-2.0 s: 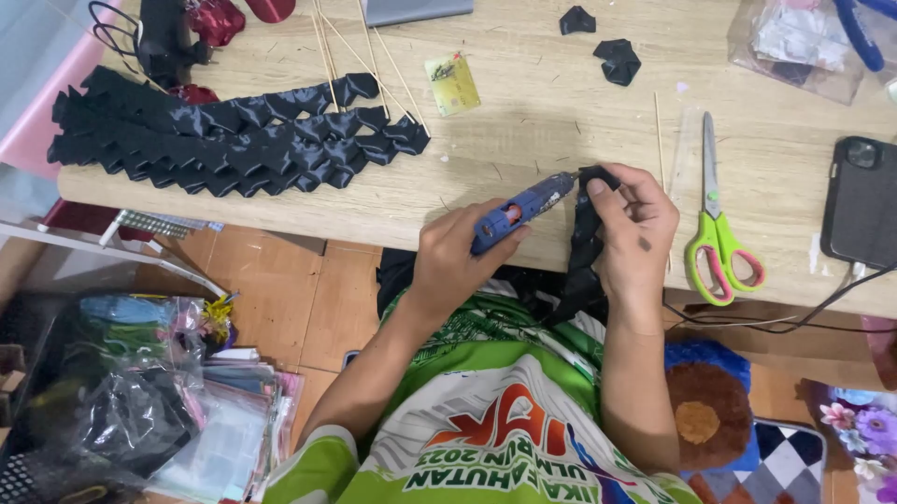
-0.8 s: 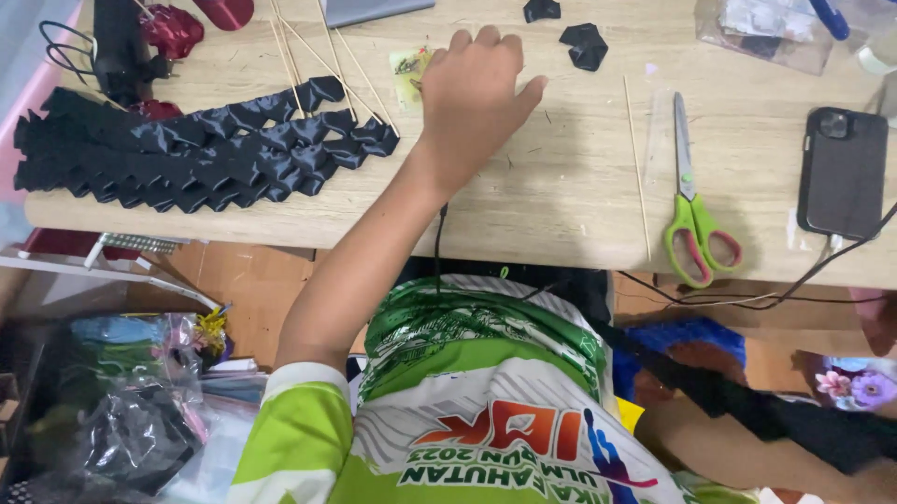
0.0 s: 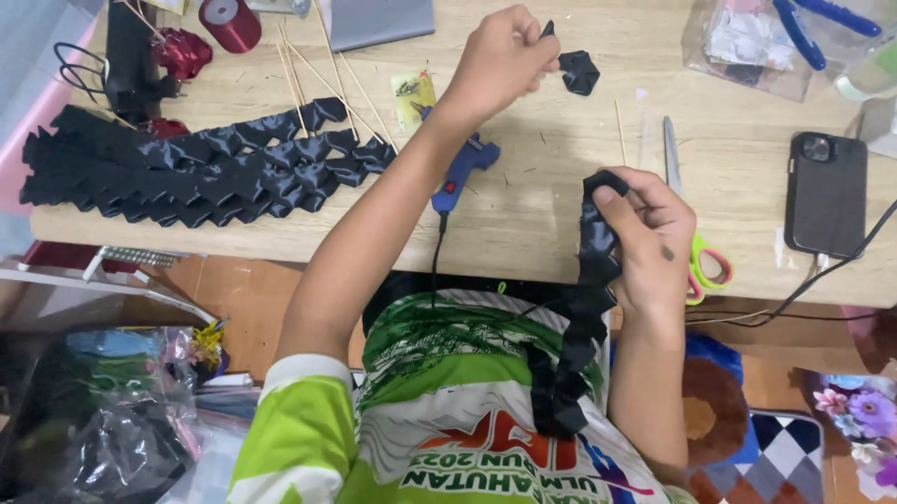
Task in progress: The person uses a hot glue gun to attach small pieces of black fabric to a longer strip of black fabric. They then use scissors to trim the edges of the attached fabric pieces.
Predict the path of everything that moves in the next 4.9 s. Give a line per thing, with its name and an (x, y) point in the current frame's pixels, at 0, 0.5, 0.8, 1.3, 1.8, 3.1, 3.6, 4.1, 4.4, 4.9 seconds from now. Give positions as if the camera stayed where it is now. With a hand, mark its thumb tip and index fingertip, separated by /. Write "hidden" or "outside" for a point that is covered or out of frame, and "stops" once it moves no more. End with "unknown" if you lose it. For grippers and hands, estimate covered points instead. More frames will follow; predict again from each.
blue hot glue gun: (465, 157) (465, 157) (465, 157) (465, 157) (465, 157) (465, 157) (465, 157) (436, 141) (403, 144) (376, 254)
long black fabric petal strip: (589, 308) (547, 297) (541, 283) (542, 273) (545, 263) (533, 266) (546, 263) (551, 264) (582, 278) (560, 285)
small black fabric petal: (548, 31) (524, 188) (525, 185) (535, 184) (553, 181) (547, 200) (556, 196) (606, 215) (650, 236) (621, 259)
left hand: (549, 47)/(517, 55) (522, 198)/(519, 158) (525, 195)/(518, 160) (530, 195)/(523, 162) (537, 217)/(528, 192) (532, 233)/(528, 220) (533, 224)/(530, 212) (471, 174)/(433, 160) (419, 171)/(440, 151) (473, 265)/(477, 247)
right hand: (601, 188)/(605, 171) (554, 216)/(566, 195) (550, 219)/(556, 200) (552, 219)/(557, 201) (565, 206)/(567, 195) (548, 197)/(545, 196) (560, 188)/(555, 184) (623, 206)/(608, 213) (673, 228)/(661, 245) (642, 269)/(625, 264)

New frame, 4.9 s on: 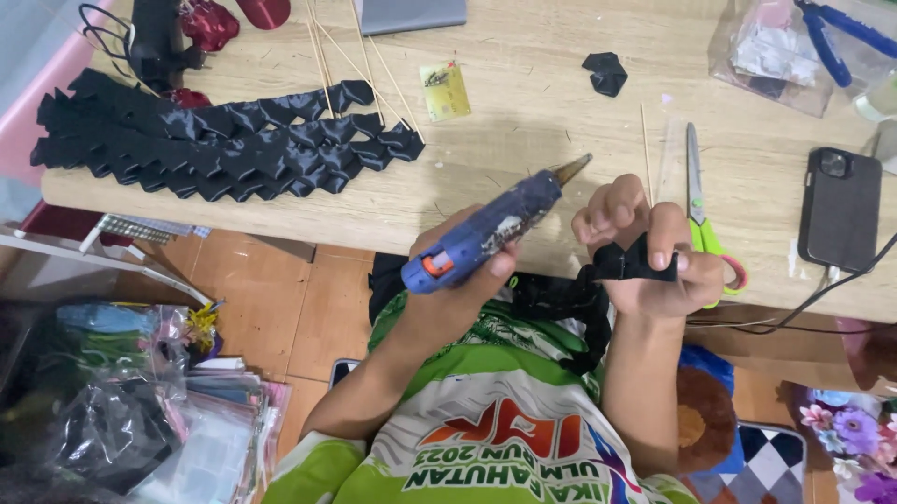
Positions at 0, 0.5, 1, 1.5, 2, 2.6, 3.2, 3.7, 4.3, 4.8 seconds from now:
blue hot glue gun: (491, 228) (522, 280) (524, 259) (514, 239) (478, 120) stops
long black fabric petal strip: (591, 283) (575, 288) (571, 277) (571, 276) (578, 270) (584, 276) (607, 274) (579, 276) stops
small black fabric petal: (656, 260) (600, 210) (603, 204) (606, 203) (642, 205) (647, 210) (674, 213) (607, 210) (595, 215) hidden
small black fabric petal: (608, 83) (608, 83) (608, 83) (608, 83) (608, 83) (608, 83) (597, 94) (544, 150) (573, 183) (587, 194)
left hand: (516, 257)/(517, 240) (547, 291)/(511, 272) (539, 270)/(501, 260) (523, 260)/(491, 248) (466, 160)/(454, 128) (482, 156)/(460, 163) (587, 91)/(578, 81) (567, 160)/(564, 147) (560, 207)/(578, 189) (576, 209)/(585, 201)
right hand: (676, 271)/(659, 265) (598, 206)/(598, 200) (594, 205)/(599, 196) (602, 200)/(608, 191) (637, 206)/(637, 197) (643, 210)/(642, 205) (670, 217)/(668, 213) (603, 210)/(604, 200) (578, 220)/(590, 204) (571, 219)/(583, 202)

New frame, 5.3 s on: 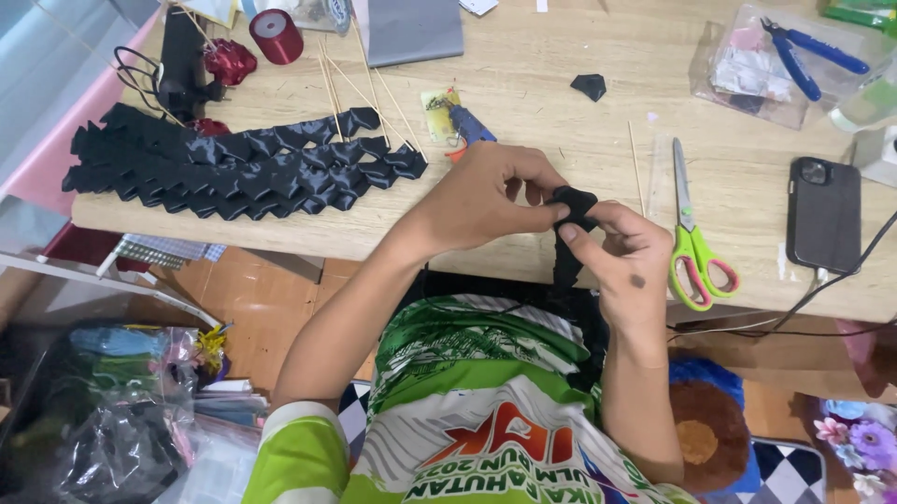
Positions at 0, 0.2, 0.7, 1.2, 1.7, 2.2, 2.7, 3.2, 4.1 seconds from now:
blue hot glue gun: (469, 126) (469, 126) (469, 126) (469, 126) (469, 126) (472, 139) (451, 165) (518, 220) (507, 223)
long black fabric petal strip: (566, 276) (567, 276) (570, 276) (569, 279) (582, 276) (582, 276) (588, 275) stops
small black fabric petal: (573, 202) (577, 198) (593, 201) (582, 214) (605, 195) (586, 195) stops
left hand: (568, 214)/(571, 208) (568, 214)/(574, 199) (569, 222)/(574, 221) (561, 235)/(563, 233) (481, 188)/(443, 157) (480, 178)/(452, 151) (453, 207)/(477, 209) (526, 246)/(500, 250) (513, 242)/(486, 250)
right hand: (558, 227)/(569, 212) (564, 222)/(572, 214) (580, 223)/(574, 206) (582, 208)/(580, 204) (590, 199)/(601, 191) (577, 199)/(587, 176) (579, 199)/(590, 185) stops

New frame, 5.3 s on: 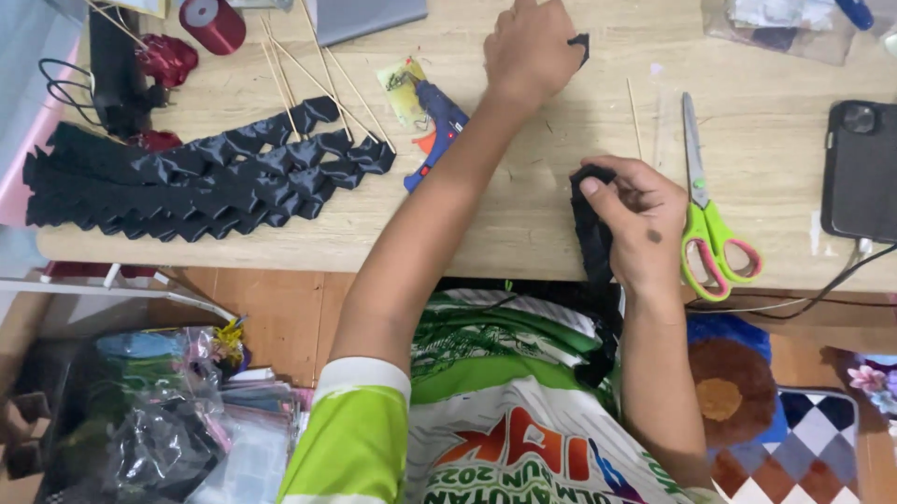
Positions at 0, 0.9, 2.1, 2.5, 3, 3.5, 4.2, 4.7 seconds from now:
long black fabric petal strip: (597, 259) (596, 272) (586, 290) (548, 295) (551, 302) (534, 334) (471, 353) (516, 283)
small black fabric petal: (579, 49) (567, 156) (590, 192) (568, 222) (621, 215) (569, 264) (673, 339) (645, 191)
left hand: (582, 38)/(559, 35) (569, 155)/(587, 145) (574, 214)/(562, 218) (555, 237)/(550, 244) (575, 242)/(580, 234) (566, 200)/(557, 188) (617, 244)/(589, 253) (554, 232)/(564, 233)
right hand: (586, 180)/(590, 161) (576, 179)/(583, 158) (592, 204)/(598, 219) (581, 228)/(564, 207) (586, 244)/(594, 188) (630, 223)/(665, 169) (600, 256)/(624, 216) (596, 225)/(610, 205)

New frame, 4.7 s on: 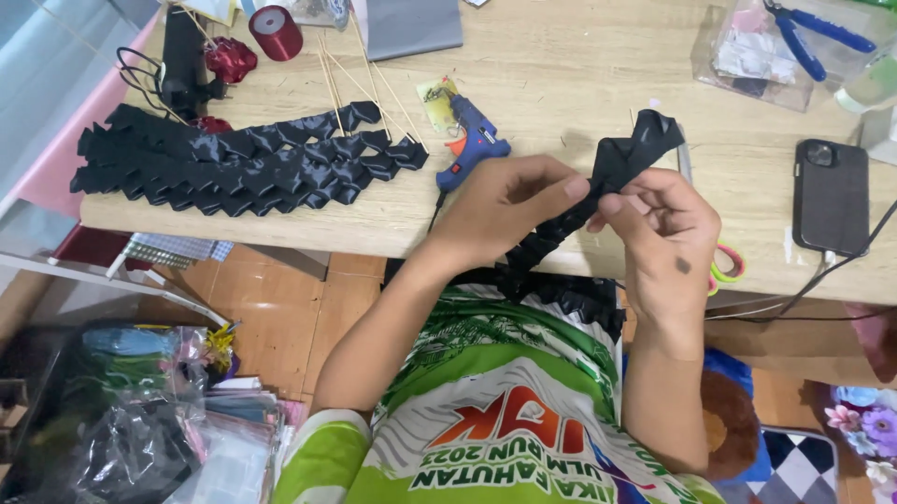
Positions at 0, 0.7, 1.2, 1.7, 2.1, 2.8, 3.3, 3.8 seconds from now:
long black fabric petal strip: (540, 242) (525, 251) (524, 251) (531, 221) (528, 218) (521, 218) (484, 233) (547, 217)
small black fabric petal: (656, 133) (518, 152) (523, 164) (541, 170) (539, 170) (534, 170) (583, 180) (631, 189)
left hand: (580, 183)/(585, 192) (560, 211)/(563, 182) (549, 210)/(553, 184) (549, 215)/(549, 186) (542, 213)/(544, 186) (537, 215)/(547, 190) (502, 197)/(509, 178) (528, 232)/(543, 207)
right hand: (606, 200)/(618, 184) (562, 200)/(569, 197) (565, 196)/(564, 196) (598, 187)/(591, 189) (597, 207)/(585, 190) (605, 195)/(598, 201) (752, 209)/(740, 235) (620, 240)/(599, 217)

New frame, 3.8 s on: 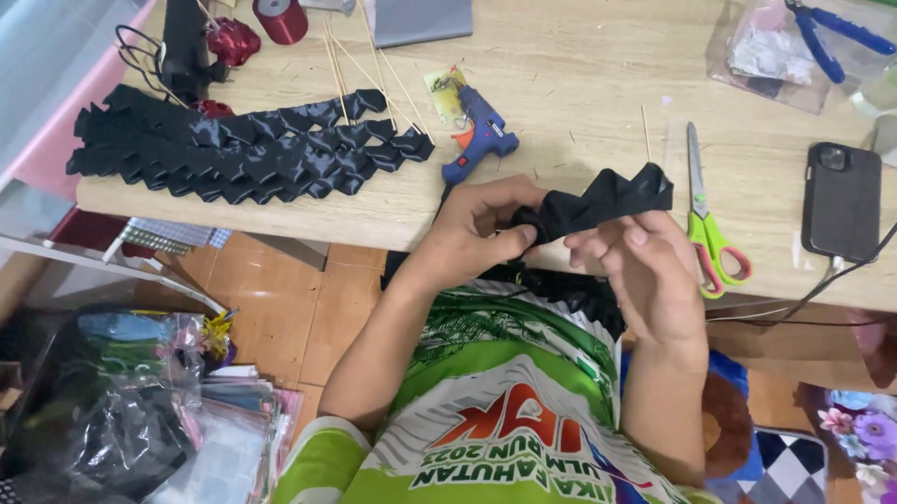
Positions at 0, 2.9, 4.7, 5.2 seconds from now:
left hand: (542, 229)/(559, 204) (461, 199)/(488, 177) (523, 186)/(500, 157) (513, 211)/(457, 154)

